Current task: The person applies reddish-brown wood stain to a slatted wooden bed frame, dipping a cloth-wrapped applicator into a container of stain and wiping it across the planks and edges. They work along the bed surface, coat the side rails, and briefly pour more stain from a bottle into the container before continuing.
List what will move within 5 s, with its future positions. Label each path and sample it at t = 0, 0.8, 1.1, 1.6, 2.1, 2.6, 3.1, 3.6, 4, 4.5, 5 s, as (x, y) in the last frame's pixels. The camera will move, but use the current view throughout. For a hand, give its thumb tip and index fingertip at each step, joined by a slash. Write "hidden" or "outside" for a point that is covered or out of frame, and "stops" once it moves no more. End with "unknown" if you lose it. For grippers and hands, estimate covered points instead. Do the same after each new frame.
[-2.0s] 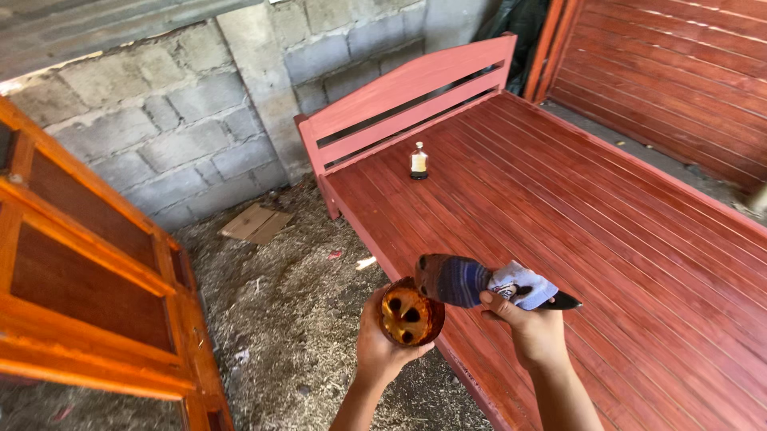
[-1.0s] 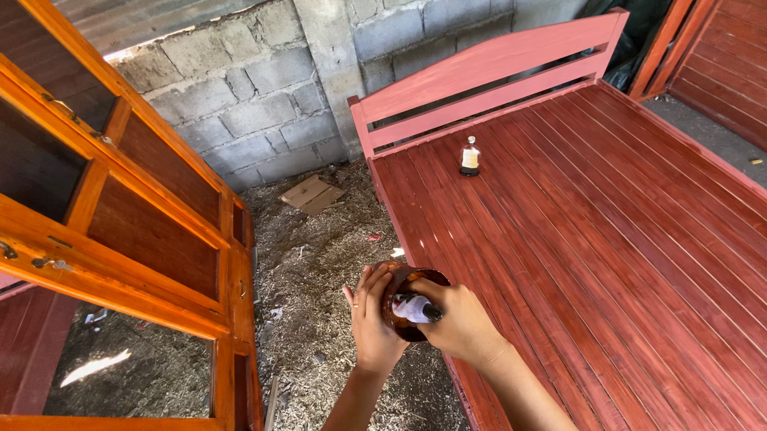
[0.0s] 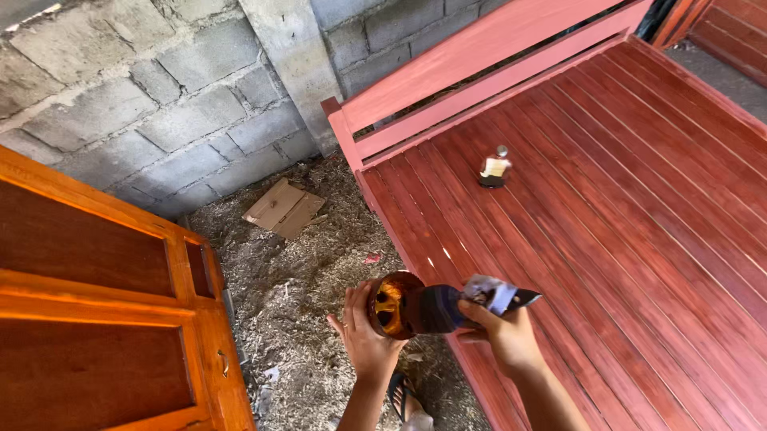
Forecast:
cut plastic stain cup: (394, 305) (360, 233) (361, 222) (337, 227) (334, 228) (332, 229) (333, 226) (336, 224) stops
cloth-wrapped brush: (467, 304) (426, 206) (406, 194) (387, 191) (385, 193) (380, 186) (381, 182) (380, 180) (372, 185) (384, 181) (392, 204)
left hand: (422, 323)/(366, 287) (382, 243)/(345, 226) (381, 230)/(346, 213) (356, 237)/(325, 221) (353, 236)/(322, 222) (351, 238)/(320, 224) (353, 236)/(327, 221) (355, 234)/(328, 219) stops
right hand: (467, 306)/(473, 285) (422, 204)/(433, 203) (400, 191)/(408, 191) (379, 185)/(387, 185) (373, 191)/(380, 185) (370, 188)/(375, 180) (373, 182)/(384, 180) (370, 179)/(378, 176) (366, 188)/(378, 184) (375, 182)/(381, 177) (382, 204)/(389, 198)

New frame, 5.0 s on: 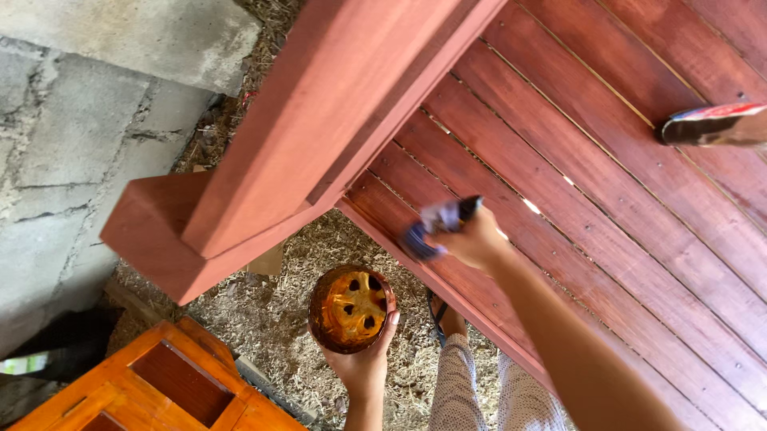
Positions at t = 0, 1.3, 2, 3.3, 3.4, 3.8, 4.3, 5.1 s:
cut plastic stain cup: (351, 309) (340, 302) (338, 304) (372, 303) (384, 300) (373, 207) (350, 228) (403, 226)
cloth-wrapped brush: (437, 225) (420, 205) (431, 228) (459, 253) (476, 266) (449, 216) (528, 306) (504, 312)
left hand: (395, 318)/(340, 297) (383, 306)/(327, 281) (380, 307)/(324, 285) (411, 321)/(342, 293) (424, 315)/(357, 285) (412, 238)/(349, 201) (392, 250)/(328, 215) (444, 258)/(381, 210)
right hand: (420, 237)/(424, 208) (407, 216)/(414, 198) (421, 245)/(425, 224) (447, 262)/(454, 244) (464, 275)/(469, 256) (422, 227)/(435, 224) (509, 313)/(513, 299) (497, 326)/(495, 307)

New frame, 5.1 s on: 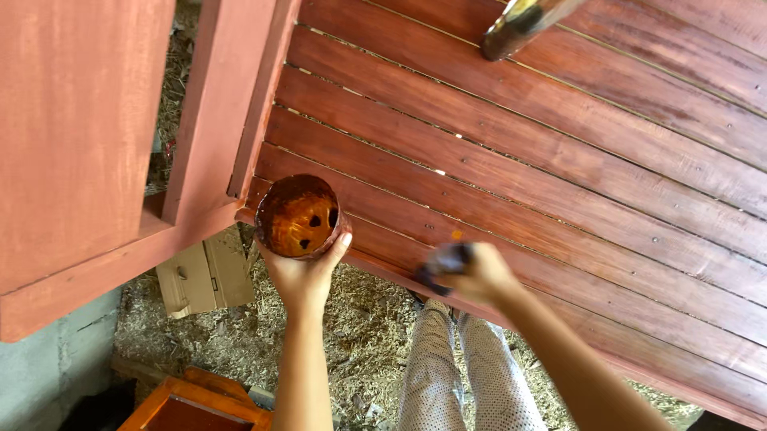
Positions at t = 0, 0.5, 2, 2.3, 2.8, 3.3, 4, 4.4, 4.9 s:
cut plastic stain cup: (298, 217) (286, 215) (489, 256) (494, 270) (433, 240) (426, 239) (406, 219) (459, 243) (438, 234)
cloth-wrapped brush: (442, 265) (430, 268) (544, 276) (498, 272) (517, 293) (510, 290) (474, 279) (564, 323) (496, 277)
left hand: (345, 233)/(277, 209) (337, 227)/(262, 206) (491, 285)/(478, 218) (498, 284)/(493, 229) (435, 266)/(418, 203) (436, 264)/(402, 204) (423, 247)/(381, 189) (472, 274)/(438, 218) (464, 264)/(415, 215)
right hand: (439, 279)/(434, 262) (429, 286)/(428, 273) (528, 290)/(533, 268) (491, 282)/(495, 256) (495, 303)/(516, 303) (503, 307)/(503, 292) (470, 296)/(478, 290) (570, 344)/(563, 326) (480, 281)/(493, 271)

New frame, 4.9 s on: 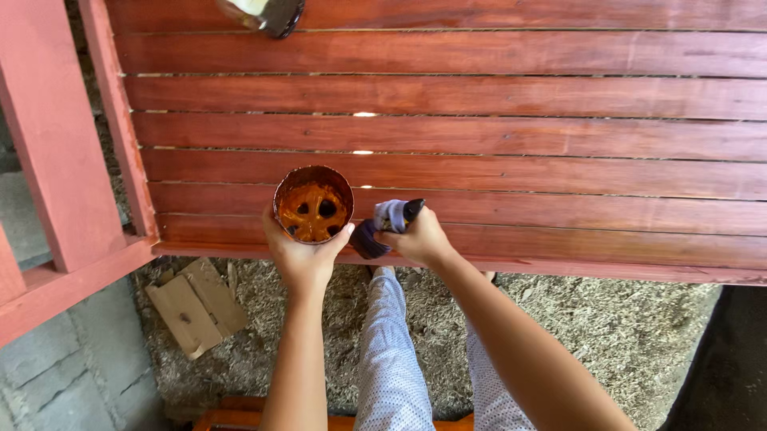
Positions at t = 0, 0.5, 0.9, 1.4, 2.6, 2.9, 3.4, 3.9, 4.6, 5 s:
cut plastic stain cup: (313, 206) (326, 205) (358, 205) (437, 205) (354, 197) (313, 204) (341, 207) (510, 212) (637, 218) (650, 231)
cloth-wrapped brush: (386, 225) (392, 217) (433, 239) (558, 239) (508, 241) (395, 230) (459, 227) (646, 238) outside (654, 229)
left hand: (349, 223)/(285, 197) (358, 223)/(293, 192) (389, 228)/(331, 194) (465, 229)/(408, 189) (388, 216)/(326, 192) (352, 218)/(284, 201) (379, 224)/(314, 202) (543, 231)/(481, 203) (641, 241)/(615, 192) (646, 241)/(632, 199)
right hand: (371, 234)/(382, 221) (379, 230)/(394, 223) (435, 257)/(442, 243) (563, 259)/(561, 246) (512, 261)/(493, 241) (396, 248)/(385, 224) (458, 247)/(474, 233) (649, 258)/(636, 242) (765, 246)/outside (650, 240)/(644, 203)

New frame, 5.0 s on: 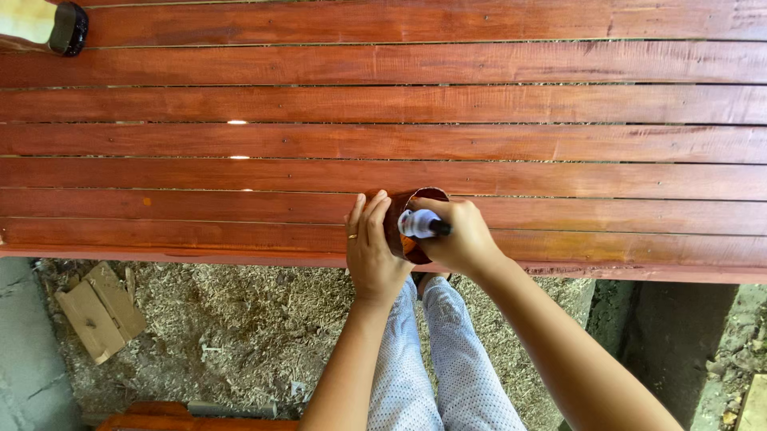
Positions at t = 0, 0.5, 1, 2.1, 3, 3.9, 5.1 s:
cut plastic stain cup: (415, 225) (346, 227) (321, 223) (273, 222) (361, 220) (375, 239) (411, 230)
cloth-wrapped brush: (421, 224) (426, 241) (458, 235) (365, 227) (448, 240) (443, 220) (485, 217)
left hand: (424, 236)/(385, 196) (369, 244)/(311, 209) (348, 237)/(280, 214) (308, 236)/(235, 220) (384, 240)/(324, 203) (411, 251)/(342, 239) (439, 245)/(380, 219)
right hand: (419, 234)/(409, 200) (418, 253)/(430, 247) (455, 252)/(462, 243) (363, 246)/(372, 234) (449, 260)/(458, 248) (436, 236)/(430, 211) (479, 231)/(483, 222)

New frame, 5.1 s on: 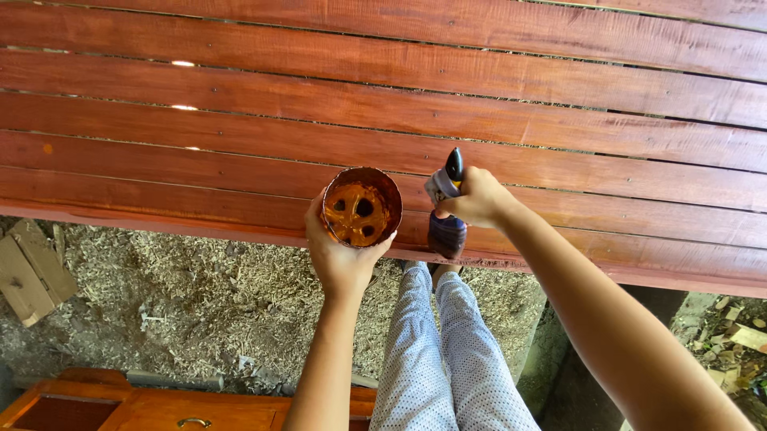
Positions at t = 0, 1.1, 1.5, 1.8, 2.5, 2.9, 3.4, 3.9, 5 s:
cut plastic stain cup: (361, 208) (356, 190) (392, 194) (428, 199) (575, 227) (607, 243) (491, 235) (494, 227) (496, 225)
cloth-wrapped brush: (447, 201) (464, 219) (472, 226) (537, 230) (652, 218) (608, 233) (575, 232) (567, 211) (612, 221)
left hand: (391, 228)/(326, 193) (387, 213)/(324, 173) (416, 224)/(357, 169) (449, 227)/(394, 175) (585, 249)/(549, 199) (614, 254)/(593, 209) (500, 256)/(463, 220) (509, 246)/(461, 212) (513, 246)/(463, 205)
right hand: (439, 216)/(444, 206) (456, 243)/(475, 226) (464, 247)/(480, 236) (528, 252)/(549, 236) (640, 228)/(645, 223) (595, 246)/(602, 226) (567, 250)/(580, 236) (568, 228)/(558, 211) (609, 241)/(591, 224)

